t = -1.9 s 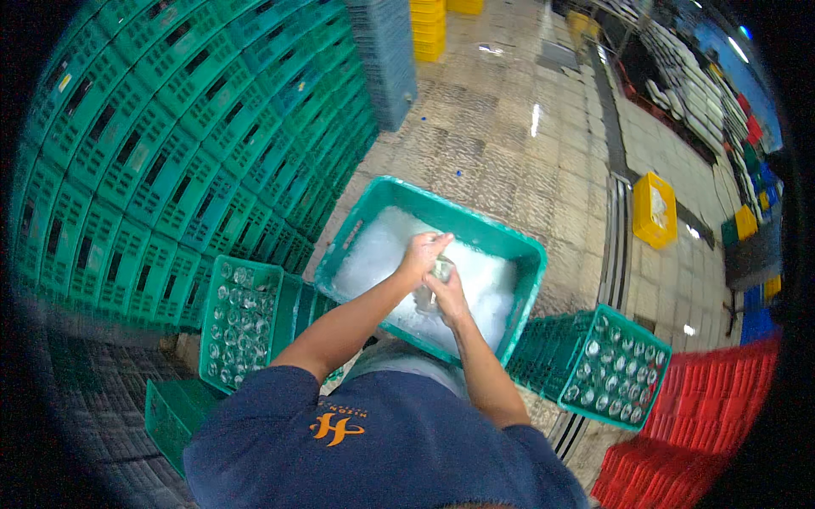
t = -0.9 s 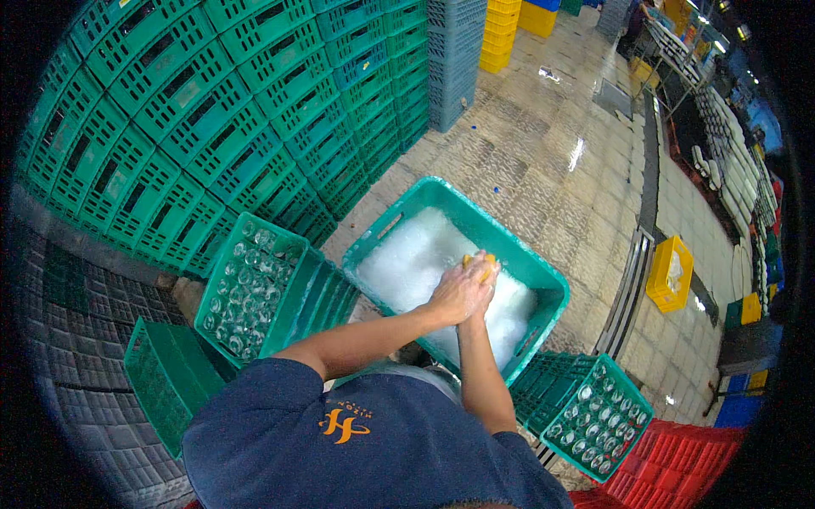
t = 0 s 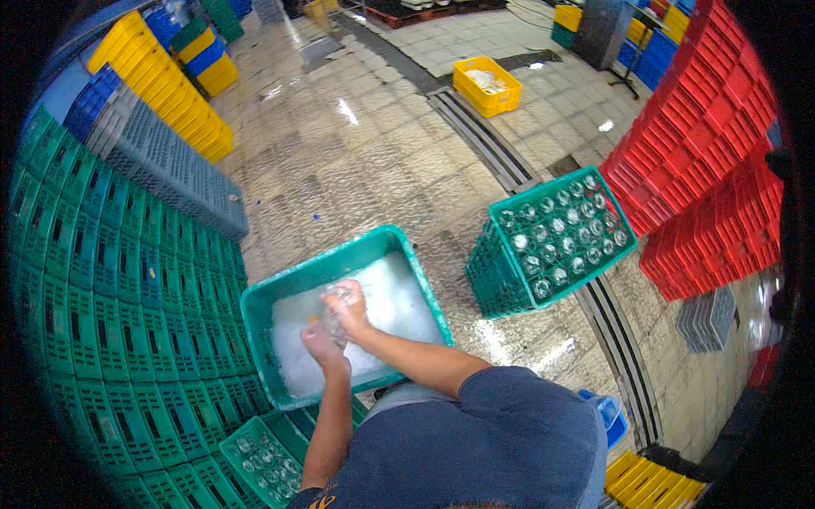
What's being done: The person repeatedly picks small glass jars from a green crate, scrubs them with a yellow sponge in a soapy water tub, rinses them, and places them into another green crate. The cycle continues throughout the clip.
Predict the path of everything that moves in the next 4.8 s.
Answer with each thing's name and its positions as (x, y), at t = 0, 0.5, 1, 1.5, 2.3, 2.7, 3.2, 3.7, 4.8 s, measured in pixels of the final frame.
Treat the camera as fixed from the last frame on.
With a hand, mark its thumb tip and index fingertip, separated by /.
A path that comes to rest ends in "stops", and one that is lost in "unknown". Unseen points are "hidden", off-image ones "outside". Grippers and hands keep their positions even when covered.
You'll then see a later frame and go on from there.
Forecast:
yellow sponge: (315, 323) (348, 303) (349, 321) (351, 338) (386, 326) (341, 282) (302, 312) hidden (282, 321)
clear drinking glass: (334, 318) (328, 323) (246, 432) hidden hidden hidden (256, 417) (256, 417) hidden
clear drinking glass: hidden hidden hidden hidden hidden hidden (273, 404) (277, 408) (357, 223)
left hand: (324, 318)/(326, 315) (332, 335)/(316, 320) (245, 437)/(241, 439) (247, 412)/(237, 406) (387, 345)/(391, 339) (333, 290)/(351, 282) (303, 330)/(301, 325) (274, 415)/(274, 413) (281, 320)/(280, 315)
right hand: (323, 295)/(338, 284) (329, 309)/(333, 299) (330, 360)/(336, 352) (375, 334)/(379, 326) (387, 330)/(391, 321) (345, 298)/(345, 292) (344, 347)/(345, 338) (336, 350)/(341, 339) (364, 202)/(346, 207)

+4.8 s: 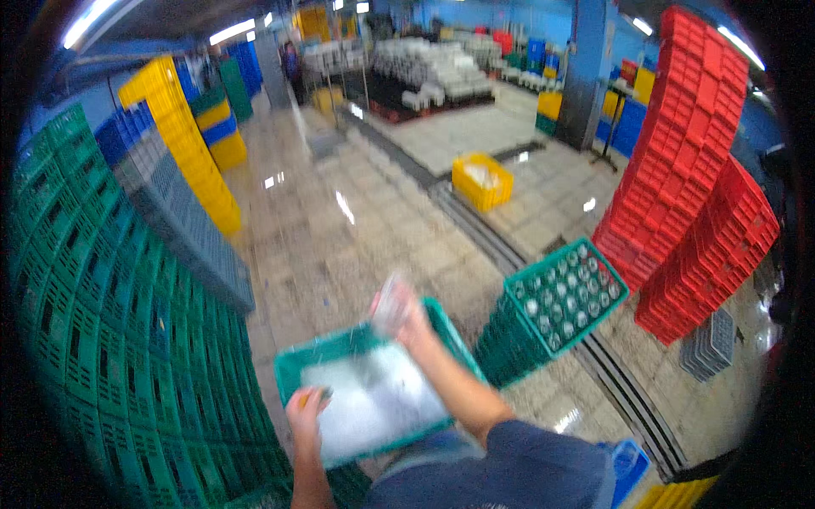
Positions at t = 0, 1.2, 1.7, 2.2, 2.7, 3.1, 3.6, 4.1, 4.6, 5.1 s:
yellow sponge: (316, 397) (337, 374) (350, 366) (344, 385) (359, 382) (377, 396) (371, 353) (345, 352) (360, 355) (375, 359)
clear drinking glass: (390, 305) (353, 381) (348, 364) (341, 383) (389, 400) (416, 385) (394, 380) (370, 373) (378, 374) (351, 399)
left hand: (318, 394)/(316, 390) (325, 352)/(319, 365) (360, 394)/(355, 369) (342, 393)/(335, 384) (361, 367)/(363, 370) (386, 396)/(383, 399) (371, 346)/(346, 340) (354, 346)/(354, 343) (364, 354)/(359, 349) (378, 358)/(373, 354)
right hand: (401, 284)/(384, 289) (356, 363)/(348, 373) (334, 339)/(333, 336) (333, 361)/(335, 368) (384, 401)/(381, 395) (427, 360)/(416, 371) (375, 340)/(355, 351) (378, 339)/(353, 360) (381, 344)/(358, 355) (374, 341)/(372, 352)

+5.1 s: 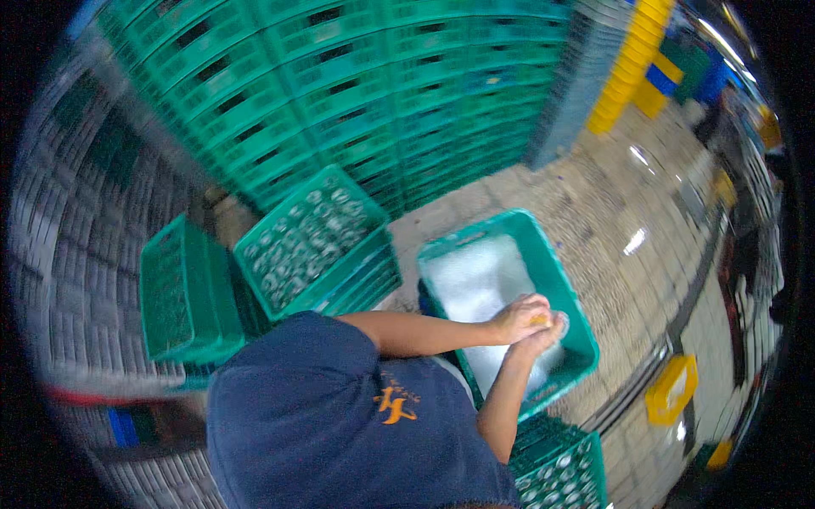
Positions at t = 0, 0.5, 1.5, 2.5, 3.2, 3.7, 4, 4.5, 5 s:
yellow sponge: (539, 319) (449, 266) (449, 253) (502, 292) (329, 308) (318, 310) (282, 321) (268, 304) (333, 279)
clear drinking glass: (496, 301) (469, 276) hidden (365, 230) stops
left hand: (542, 324)/(545, 317) (450, 268)/(460, 262) (448, 238)/(449, 237) (491, 293)/(490, 292) (338, 293)/(338, 293) (314, 315)/(319, 310) (270, 321)/(271, 317) (260, 297)/(259, 296) (282, 220)/(278, 221)
right hand: (556, 316)/(545, 315) (473, 277)/(491, 269) (477, 360)/(484, 363) (487, 334)/(499, 327) (470, 347)/(472, 353) (468, 343)/(470, 347) (466, 341)/(469, 343) (474, 342)/(476, 350) (473, 343)/(476, 358)

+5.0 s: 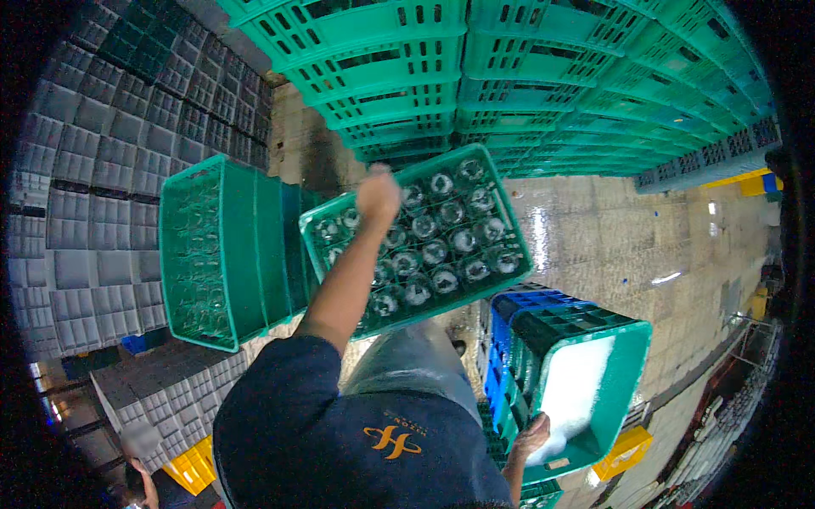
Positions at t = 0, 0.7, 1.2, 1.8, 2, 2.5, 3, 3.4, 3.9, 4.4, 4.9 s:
yellow sponge: (435, 288) (571, 287) (580, 415) (580, 415) (580, 415) (580, 415) (580, 415) (580, 415) hidden hidden hidden
green crate of glasses: (418, 242) (418, 242) (418, 242) (407, 232) (410, 252) (382, 311) (376, 368) (409, 419) (485, 486) (540, 499) (543, 491)
left hand: (387, 181)/(380, 178) (579, 300)/(577, 297) (472, 306)/(472, 288) (334, 251)/(330, 256) (337, 283)/(335, 288) (319, 342)/(315, 345) (294, 351)/(292, 358) (340, 377)/(331, 381) (450, 469)/(435, 470) (568, 491)/(564, 492) (574, 479)/(571, 481)
right hand: (543, 415)/(535, 420) (538, 407)/(532, 411) (540, 412)/(540, 409) (507, 223)/(526, 203) (487, 193)/(498, 185) (461, 265)/(473, 256) (451, 379)/(456, 373) (465, 461)/(476, 455) outside outside outside

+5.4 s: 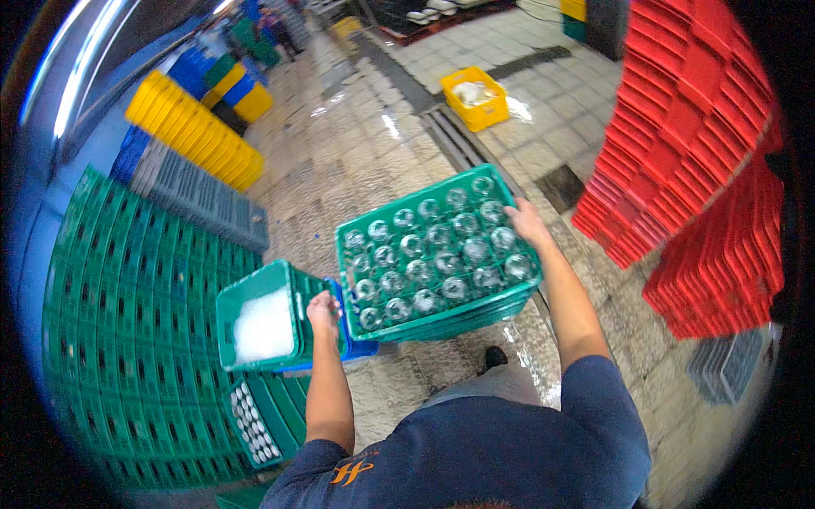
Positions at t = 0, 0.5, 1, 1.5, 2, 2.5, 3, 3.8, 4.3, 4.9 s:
green crate of glasses: (436, 252) (421, 291) stops
green crate of glasses: outside outside outside outside outside outside (282, 507) (242, 422) (247, 424) (240, 427)
left hand: (329, 293)/(330, 293) (418, 497)/(418, 497) outside outside outside outside outside (251, 469)/(255, 472) (254, 471)/(258, 473) (252, 461)/(257, 464)
right hand: (504, 208)/(512, 203) (510, 257)/(513, 239) (294, 378)/(282, 370) (291, 424)/(293, 424) (226, 493)/(221, 491) outside (246, 484)/(248, 482) (217, 386)/(222, 384) (223, 388)/(227, 386) (225, 382)/(225, 379)

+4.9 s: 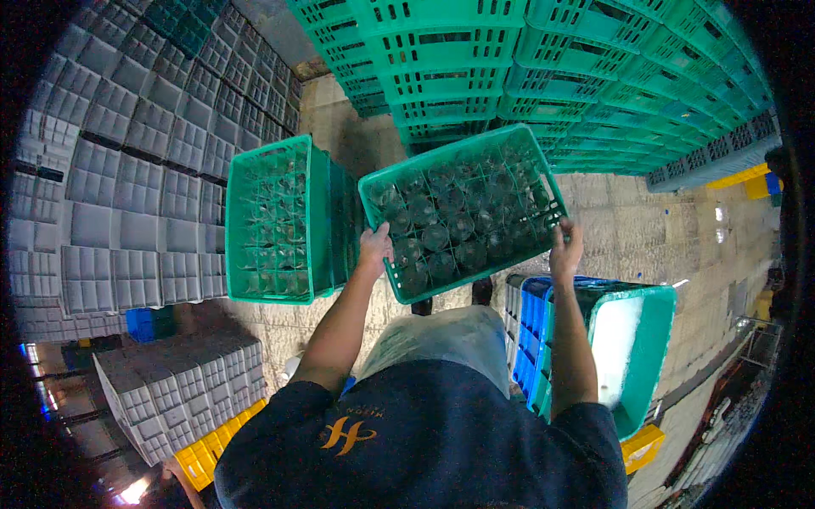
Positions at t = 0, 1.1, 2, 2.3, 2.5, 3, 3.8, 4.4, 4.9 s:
yellow sponge: hidden hidden (607, 391) (607, 391) (615, 394) (641, 401) (649, 354) (645, 363) (641, 370)
green crate of glasses: (461, 214) (474, 202) stops
clear drinking glass: hidden hidden (568, 380) (583, 444) (577, 460) (616, 396) (624, 368) (640, 381) (625, 372)
left hand: (388, 223)/(384, 231) (423, 287)/(420, 286) (594, 365)/(599, 360) (603, 387)/(621, 378) (571, 379)/(577, 375) (636, 404)/(650, 388) (662, 361)/(657, 351) (620, 398)/(643, 392) (665, 360)/(652, 357)
right hand: (556, 228)/(562, 224) (506, 318)/(507, 313) (558, 388)/(587, 355) (585, 444)/(598, 429) (581, 461)/(591, 449) (633, 400)/(633, 395) (638, 380)/(634, 360) (665, 386)/(661, 381) (622, 371)/(626, 369)

